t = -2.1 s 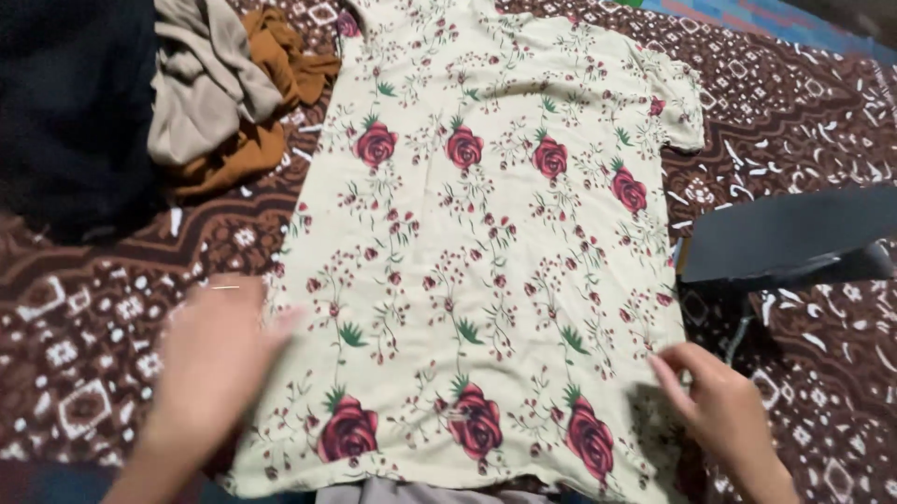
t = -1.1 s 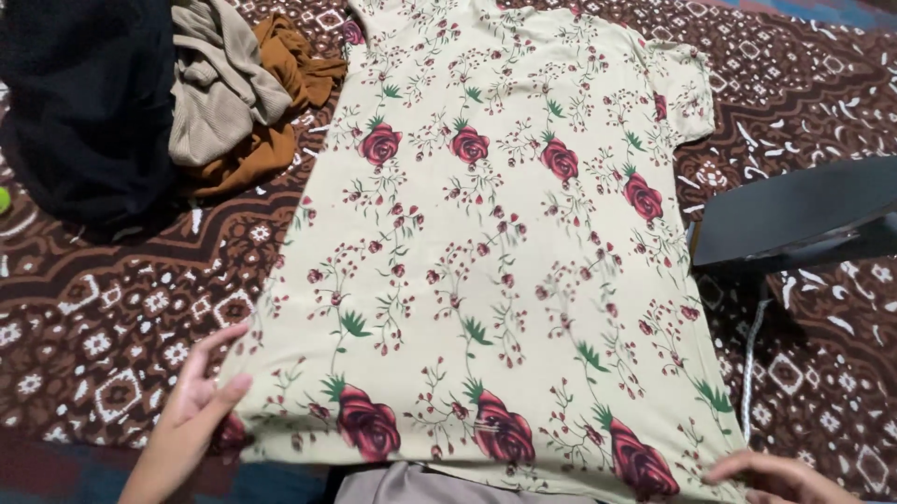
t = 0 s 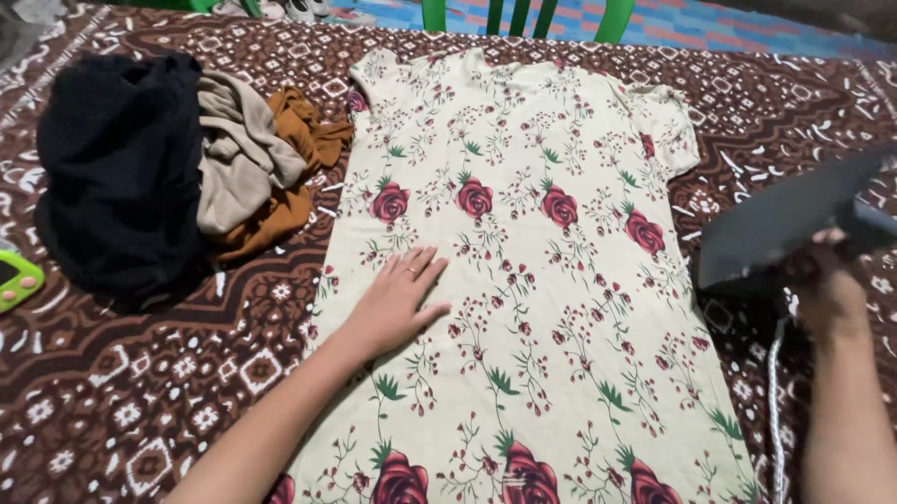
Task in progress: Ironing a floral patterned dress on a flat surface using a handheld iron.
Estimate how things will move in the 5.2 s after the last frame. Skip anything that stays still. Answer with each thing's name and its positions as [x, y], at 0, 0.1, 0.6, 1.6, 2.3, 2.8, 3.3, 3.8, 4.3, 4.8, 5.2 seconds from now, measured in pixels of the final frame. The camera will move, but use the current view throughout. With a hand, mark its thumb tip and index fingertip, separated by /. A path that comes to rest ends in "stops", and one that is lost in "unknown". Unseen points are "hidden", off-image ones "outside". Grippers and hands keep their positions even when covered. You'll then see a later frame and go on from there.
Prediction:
blue-grey electric iron: [799, 227] [768, 229] [604, 218] [618, 257] [601, 118] [633, 328] [658, 373] [622, 174] [622, 175] [643, 426] [638, 346]
left hand: [452, 309]/[445, 265] [448, 305]/[443, 263] [446, 304]/[442, 263] [444, 303]/[442, 258] [441, 308]/[437, 267] [441, 308]/[439, 263] [438, 304]/[438, 258] stops
right hand: [803, 235]/[808, 240] [780, 225]/[796, 228] [629, 203]/[631, 186] [643, 235]/[630, 225] [627, 92]/[631, 98] [667, 324]/[634, 308] [688, 353]/[692, 344] [654, 160]/[655, 160] [636, 153]/[640, 148] [673, 445]/[653, 409] [655, 325]/[679, 344]

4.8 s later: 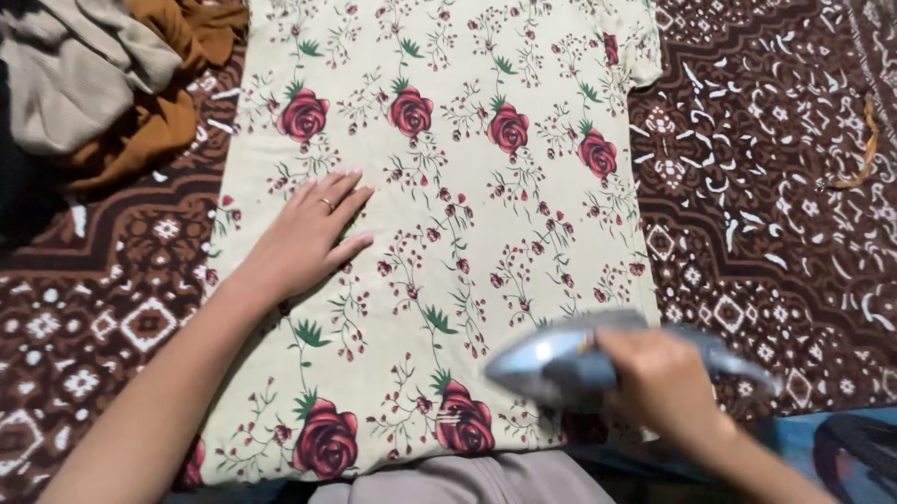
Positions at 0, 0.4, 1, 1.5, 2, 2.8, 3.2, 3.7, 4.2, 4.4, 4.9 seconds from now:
blue-grey electric iron: [589, 368] [595, 291] [587, 415] [572, 153] [589, 387] [525, 232] [469, 285] [465, 134] [403, 368] [400, 226] [388, 181]
left hand: [374, 242]/[371, 193] [371, 240]/[370, 188] [372, 240]/[371, 188] [259, 176]/[221, 144] [244, 157]/[233, 152] [236, 167]/[213, 118] [219, 154]/[214, 113] [244, 181]/[205, 118] [233, 173]/[213, 125] [228, 175]/[203, 121] [225, 173]/[207, 124]
right hand: [613, 372]/[597, 339] [606, 257]/[627, 274] [599, 416]/[601, 411] [580, 140]/[586, 133] [611, 403]/[601, 368] [538, 214]/[530, 193] [477, 254]/[500, 250] [460, 112]/[474, 92] [424, 358]/[410, 335] [406, 213]/[408, 189] [385, 175]/[399, 155]

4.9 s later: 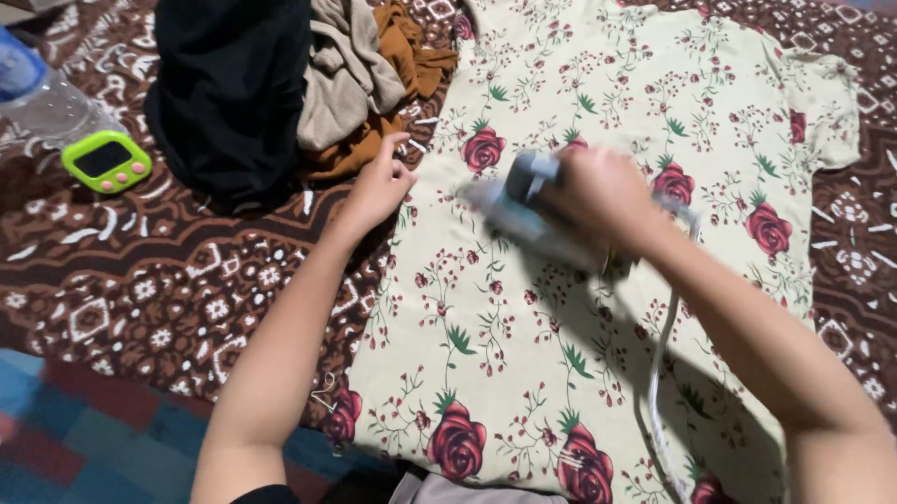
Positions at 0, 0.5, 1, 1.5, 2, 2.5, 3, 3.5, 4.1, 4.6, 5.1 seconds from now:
blue-grey electric iron: [549, 210] [536, 176] [522, 139] [491, 346] [526, 241] [560, 371] [673, 325] [742, 366] [766, 405] [760, 367] [774, 178]
left hand: [414, 179]/[411, 138] [411, 178]/[408, 135] [409, 175]/[405, 133] [412, 176]/[410, 132] [414, 180]/[411, 137] [475, 205]/[483, 171] [511, 261]/[520, 211] stops
right hand: [549, 205]/[565, 189] [534, 155]/[551, 135] [534, 99]/[537, 106] [492, 328]/[501, 324] [528, 231]/[540, 210] [566, 358]/[581, 345] [695, 303]/[683, 289] [771, 335]/[793, 338] [807, 415]/[783, 380] [780, 330]/[806, 348] [808, 149]/[816, 153]

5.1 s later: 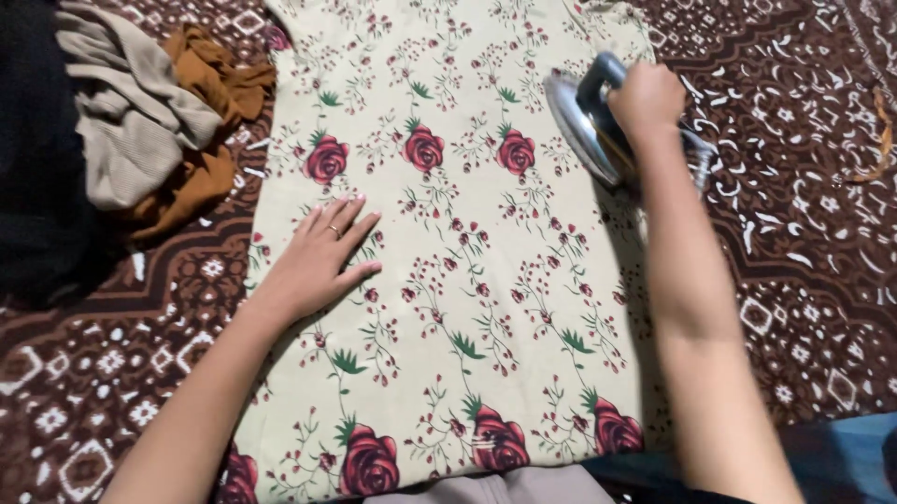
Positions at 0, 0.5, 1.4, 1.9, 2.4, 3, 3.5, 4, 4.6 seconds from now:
blue-grey electric iron: [605, 126] [583, 307] [589, 116] [583, 81] [553, 189] [535, 122] [531, 122] [547, 62] [572, 255]
left hand: [384, 265]/[381, 212] [383, 269]/[380, 221] [385, 276]/[381, 220] [385, 273]/[382, 219] [383, 278]/[380, 228] [383, 278]/[377, 229] [378, 274]/[377, 221] stops
right hand: [623, 95]/[630, 96] [610, 285]/[600, 269] [616, 77]/[621, 78] [600, 44]/[613, 44] [568, 160]/[573, 145] [538, 97]/[539, 76] [535, 82]/[536, 77] [564, 27]/[571, 26] [589, 230]/[586, 216]

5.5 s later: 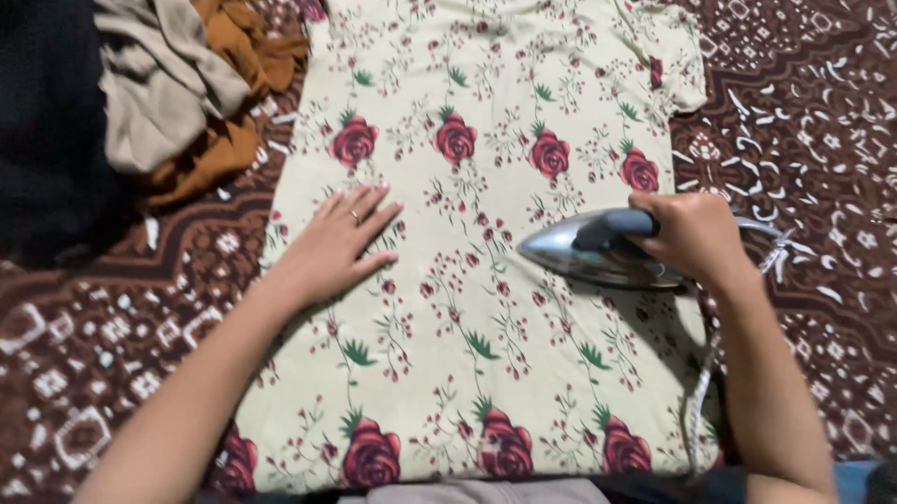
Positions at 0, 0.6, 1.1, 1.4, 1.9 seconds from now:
blue-grey electric iron: [612, 249] [602, 307] [567, 370] [567, 370] [620, 269]
left hand: [401, 254]/[405, 202] [367, 229]/[359, 179] [292, 178]/[285, 181] [282, 166]/[274, 172] [297, 170]/[288, 175]
right hand: [642, 225]/[643, 220] [638, 308]/[616, 288] [614, 387]/[587, 368] [614, 383]/[594, 345] [646, 257]/[639, 234]

